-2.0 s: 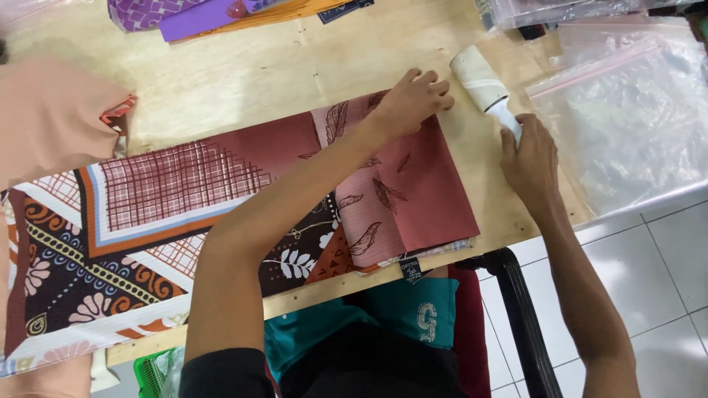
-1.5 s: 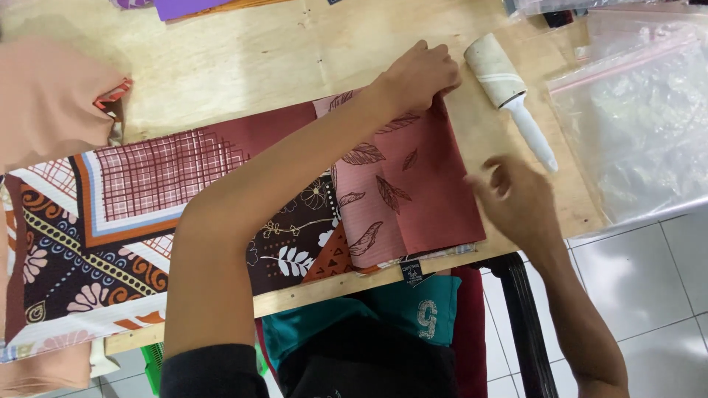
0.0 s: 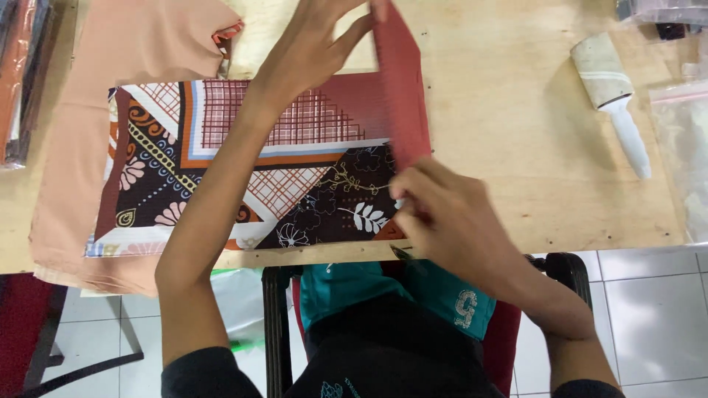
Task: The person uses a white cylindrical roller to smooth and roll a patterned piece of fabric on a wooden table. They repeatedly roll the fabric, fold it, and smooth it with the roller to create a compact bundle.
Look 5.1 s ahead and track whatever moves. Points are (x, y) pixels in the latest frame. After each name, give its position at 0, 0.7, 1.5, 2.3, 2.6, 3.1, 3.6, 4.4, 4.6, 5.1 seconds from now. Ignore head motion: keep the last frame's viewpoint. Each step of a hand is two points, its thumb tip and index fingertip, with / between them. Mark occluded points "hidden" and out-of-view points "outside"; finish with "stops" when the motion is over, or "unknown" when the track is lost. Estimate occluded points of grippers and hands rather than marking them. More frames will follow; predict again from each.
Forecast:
maroon patterned fabric: (277, 166) (259, 161) (257, 163) (251, 167) (250, 168) (252, 168) (259, 168) (247, 164) stops
right hand: (410, 201)/(399, 201) (308, 225)/(310, 200) (358, 145)/(360, 131) (275, 69)/(280, 71) (276, 79)/(272, 72) (280, 75)/(285, 70) (283, 77)/(294, 70) (320, 131)/(306, 93) (343, 124)/(324, 85) (591, 133)/(654, 112)

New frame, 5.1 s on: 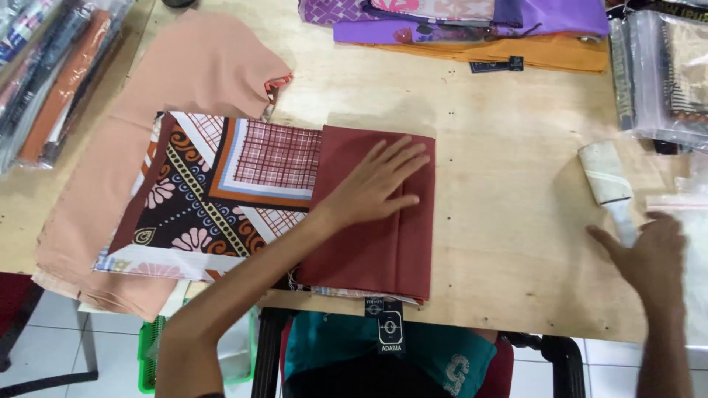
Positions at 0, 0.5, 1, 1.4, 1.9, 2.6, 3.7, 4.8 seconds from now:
white lint roller: (613, 197) (472, 174) (463, 198) (453, 196) (439, 301) (461, 301) (353, 150) (354, 176)
left hand: (419, 203)/(429, 160) (424, 220)/(422, 131) (421, 225)/(430, 149) (423, 147)/(446, 149) (430, 184)/(444, 176) (427, 203)/(448, 175) (382, 290)/(401, 240) (344, 167)/(362, 152)
right hand: (596, 228)/(652, 219) (490, 204)/(497, 192) (487, 223)/(490, 208) (483, 213)/(479, 200) (470, 315)/(461, 297) (495, 316)/(496, 299) (384, 166)/(385, 157) (380, 187)/(381, 176)

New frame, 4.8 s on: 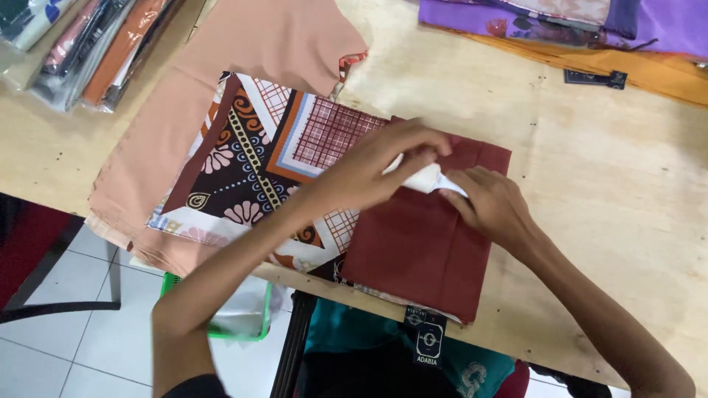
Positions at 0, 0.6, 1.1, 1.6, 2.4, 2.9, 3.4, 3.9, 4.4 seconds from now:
white lint roller: (427, 177) (393, 290) (395, 331) (474, 184) (477, 169) (505, 174) (504, 203) (513, 244) (467, 239)
left hand: (425, 168)/(451, 158) (423, 181)/(445, 166) (431, 193)/(449, 169) (448, 297)/(476, 253) (446, 194)/(443, 142) (449, 200)/(439, 142) (458, 175)/(476, 136) (499, 194)/(515, 209) (491, 182)/(495, 191)
right hand: (444, 190)/(446, 178) (424, 306)/(423, 290) (432, 335)/(428, 318) (493, 213)/(501, 208) (482, 205)/(487, 205) (506, 214)/(513, 218) (519, 240)/(531, 224) (532, 274)/(544, 265) (469, 280)/(476, 282)

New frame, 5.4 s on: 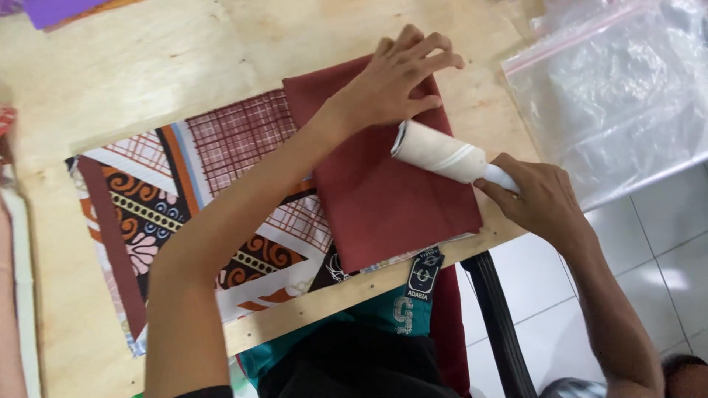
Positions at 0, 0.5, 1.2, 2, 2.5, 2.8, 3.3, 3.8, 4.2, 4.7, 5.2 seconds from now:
white lint roller: (456, 158) (438, 229) (473, 183) (441, 250) (462, 224) (445, 227) (520, 153) (437, 80) (447, 95) (426, 180) (426, 220)
left hand: (438, 101)/(457, 78) (432, 137)/(451, 90) (419, 146)/(450, 118) (393, 224)/(387, 157) (384, 274)/(371, 188) (385, 274)/(375, 191) (385, 245)/(374, 159) (405, 139)/(367, 60) (393, 67)/(409, 36) (411, 97)/(432, 78) (399, 70)/(417, 39)
right hand: (479, 187)/(492, 178) (472, 238)/(478, 228) (507, 197)/(520, 201) (459, 307)/(464, 284) (460, 283)/(475, 268) (455, 285)/(467, 271) (525, 203)/(535, 188) (455, 124)/(464, 110) (477, 130)/(481, 112) (464, 199)/(461, 180) (463, 234)/(457, 216)

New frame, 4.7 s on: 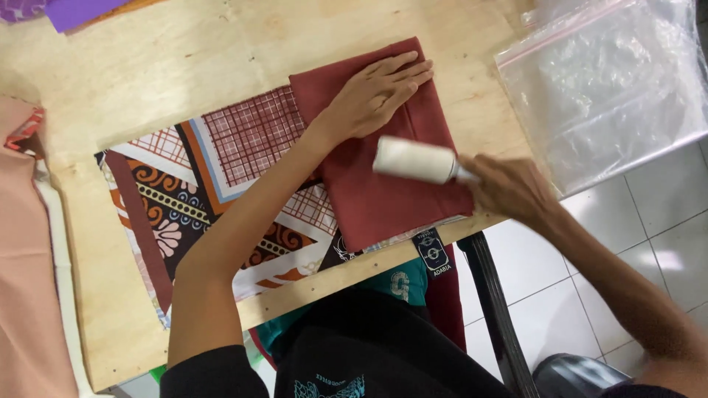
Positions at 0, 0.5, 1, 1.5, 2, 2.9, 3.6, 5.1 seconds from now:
white lint roller: (429, 164) (429, 200) (384, 221) (405, 228) (459, 125) (359, 148) (292, 151) (434, 198)
left hand: (415, 88)/(434, 70) (404, 64)/(420, 36) (378, 106)/(396, 70) (379, 106)/(397, 70) (399, 245)/(393, 195) (388, 264)/(394, 219) (270, 235)/(212, 183) (392, 152)/(406, 102)
right hand: (464, 180)/(461, 163) (463, 212)/(457, 196) (422, 220)/(407, 204) (440, 232)/(431, 211) (454, 165)/(474, 172) (389, 153)/(405, 149) (324, 148)/(337, 140) (462, 216)/(465, 204)

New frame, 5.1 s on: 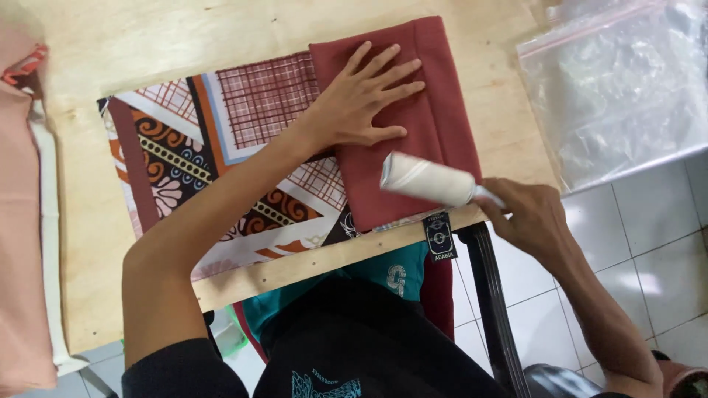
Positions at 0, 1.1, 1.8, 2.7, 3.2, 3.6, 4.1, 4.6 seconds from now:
white lint roller: (445, 185) (463, 203) (481, 90) (450, 203) (467, 194) (410, 197) (420, 238) (535, 94)
maroon patterned fabric: (293, 153) (293, 153) (300, 160) (305, 161) stops
left hand: (410, 131)/(428, 83) (446, 167)/(467, 115) (454, 8)/(472, 6) (448, 87)/(457, 62) (469, 105)/(458, 57) (471, 106)/(454, 62) (472, 104)/(457, 59) (432, 70)/(447, 76)
right hand: (473, 204)/(476, 193) (495, 262)/(508, 238) (509, 126)/(513, 108) (497, 209)/(487, 196) (507, 214)/(500, 198) (448, 210)/(446, 194) (464, 246)/(453, 226) (531, 147)/(546, 122)

